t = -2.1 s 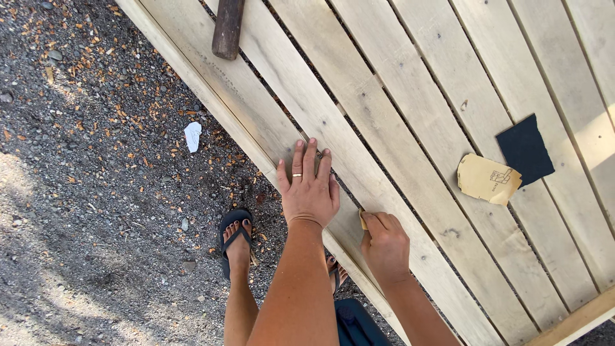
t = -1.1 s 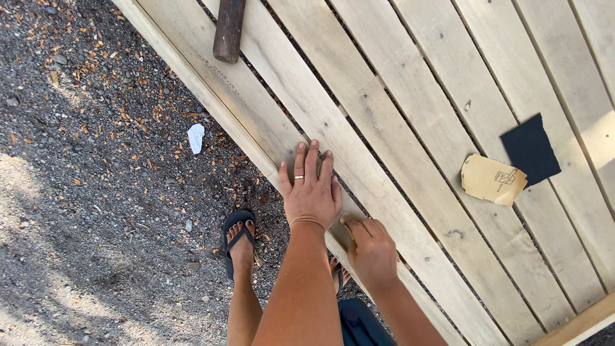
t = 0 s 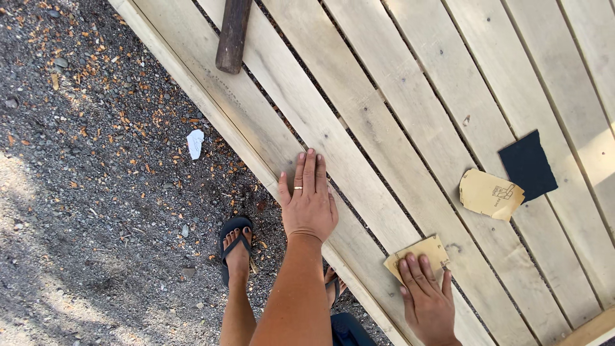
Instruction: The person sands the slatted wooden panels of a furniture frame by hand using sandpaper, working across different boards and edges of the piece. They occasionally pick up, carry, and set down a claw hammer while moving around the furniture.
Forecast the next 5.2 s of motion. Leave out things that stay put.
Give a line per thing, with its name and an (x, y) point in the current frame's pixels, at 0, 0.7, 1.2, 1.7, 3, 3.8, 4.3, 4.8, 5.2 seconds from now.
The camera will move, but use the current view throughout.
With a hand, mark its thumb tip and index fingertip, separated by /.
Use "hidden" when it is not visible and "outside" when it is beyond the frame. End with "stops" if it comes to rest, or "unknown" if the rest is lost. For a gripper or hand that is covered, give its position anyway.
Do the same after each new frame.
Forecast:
tan sandpaper sheet printed with 10: (417, 260) (432, 277) (384, 209) (414, 175) (357, 135) (345, 133) (369, 192) (400, 270) (400, 270)
left hand: (326, 191)/(315, 155) (330, 190)/(319, 153) (270, 153)/(219, 154) (273, 163)/(246, 166) (273, 160)/(252, 166) stops
right hand: (401, 280)/(398, 253) (412, 286)/(408, 257) (393, 265)/(402, 221) (421, 193)/(420, 174) (337, 162)/(330, 141) (337, 165)/(327, 140) (381, 233)/(379, 226) (366, 222)/(367, 220) (363, 217)/(365, 215)

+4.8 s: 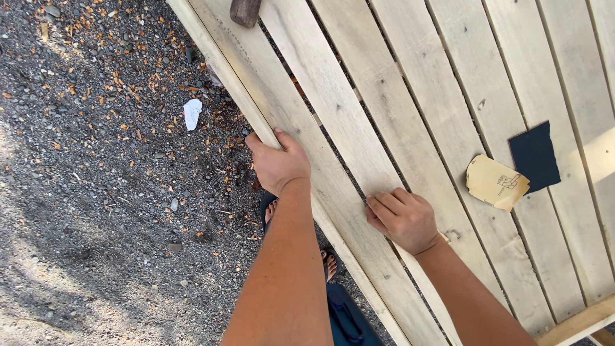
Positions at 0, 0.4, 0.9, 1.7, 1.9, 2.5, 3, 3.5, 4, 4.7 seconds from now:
tan sandpaper sheet printed with 10: (443, 236) (443, 236) (443, 236) (443, 236) (443, 236) (443, 236) (443, 236) (432, 226) (389, 123) (361, 94)
right hand: (368, 204)/(369, 202) (365, 199)/(368, 196) (368, 204)/(370, 199) (384, 204)/(375, 195) (382, 202)/(376, 195) (375, 135)/(379, 132) (381, 220)/(379, 206) (393, 237)/(400, 217) (322, 145)/(316, 115) (308, 130)/(303, 102)

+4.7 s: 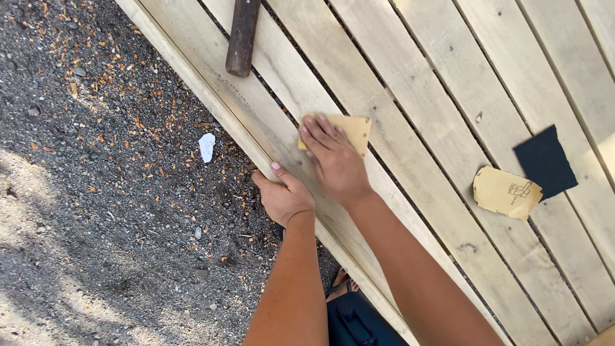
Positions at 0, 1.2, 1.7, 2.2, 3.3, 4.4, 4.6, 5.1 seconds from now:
tan sandpaper sheet printed with 10: (335, 135) (318, 105) (389, 162) (523, 332) (469, 289) outside outside outside
left hand: (273, 159)/(259, 166) (251, 149)/(243, 142) (248, 158)/(238, 158) (229, 162)/(223, 164) (346, 197)/(342, 161) (455, 300)/(479, 276) (450, 299)/(475, 275) (451, 297)/(475, 272)
right hand: (310, 153)/(302, 128) (296, 123)/(283, 97) (353, 170)/(354, 144) (489, 320)/(504, 303) (418, 281)/(442, 261) outside outside outside

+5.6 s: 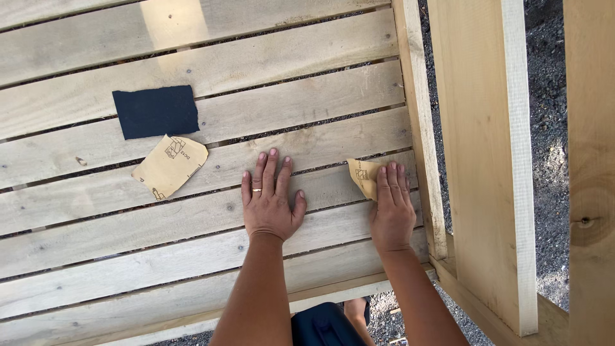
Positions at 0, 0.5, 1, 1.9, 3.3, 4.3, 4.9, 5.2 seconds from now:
tan sandpaper sheet printed with 10: (373, 178) (367, 170) (180, 235) (115, 275) (118, 284) stops
claw hammer with wooden handle: outside outside outside outside (283, 202) (432, 201) (450, 204) (422, 200)
left hand: (299, 191)/(288, 155) (302, 185)/(291, 149) (151, 233)/(119, 211) outside (217, 240)/(212, 195) (332, 215)/(334, 167) (325, 217)/(327, 169) (325, 216)/(328, 168)
right hand: (383, 205)/(384, 176) (380, 182)/(376, 149) (212, 219)/(195, 202) (142, 266)/(107, 247) (278, 211)/(294, 218) (419, 212)/(435, 217) (419, 226)/(435, 226) (403, 214)/(413, 222)

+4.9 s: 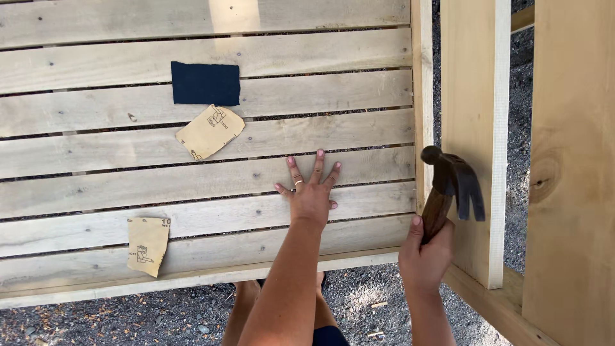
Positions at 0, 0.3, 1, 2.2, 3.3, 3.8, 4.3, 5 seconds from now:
claw hammer with wooden handle: (442, 200) (418, 198) (444, 203) (345, 24) (307, 165) (315, 146) (315, 104) outside
worn tan sandpaper with rounded corners: (210, 132) (210, 132) (210, 132) (168, 64) (185, 44) stops
black sandpaper sheet: (206, 84) (206, 84) (206, 84) (207, 36) (228, 37) stops
left hand: (332, 206)/(339, 164) (332, 205)/(340, 163) (332, 205)/(339, 163) (207, 121)/(183, 78) (208, 140)/(181, 119) (209, 139)/(184, 116) (205, 138)/(180, 114) (202, 134)/(174, 110)
right hand: (414, 218)/(426, 220) (400, 209)/(407, 218) (411, 215)/(421, 222) (327, 65)/(357, 28) (311, 192)/(318, 197) (313, 179)/(318, 182) (312, 134)/(319, 139) (282, 65)/(291, 36)

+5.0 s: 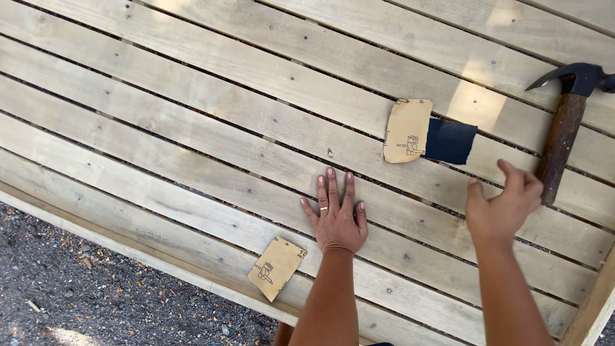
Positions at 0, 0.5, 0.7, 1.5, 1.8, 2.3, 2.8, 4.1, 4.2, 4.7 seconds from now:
tan sandpaper sheet printed with 10: (277, 268) (277, 268) (277, 268) (270, 200) (343, 238) (252, 218) (449, 276) (512, 305) (514, 305) (504, 323)
left hand: (362, 198)/(350, 166) (367, 199)/(357, 166) (306, 212)/(303, 179) (228, 234)/(208, 205) (228, 239)/(208, 210) (220, 238)/(201, 210) (280, 237)/(266, 202) (453, 276)/(464, 241) (454, 276)/(465, 242) (450, 276)/(460, 241)
right hand: (473, 177)/(500, 160) (354, 281)/(359, 258) (301, 291)/(304, 254) (262, 206)/(264, 174) (336, 251)/(332, 221) (253, 233)/(244, 202) (427, 275)/(451, 255) (501, 320)/(545, 305) (504, 323)/(543, 309) (508, 327)/(527, 309)

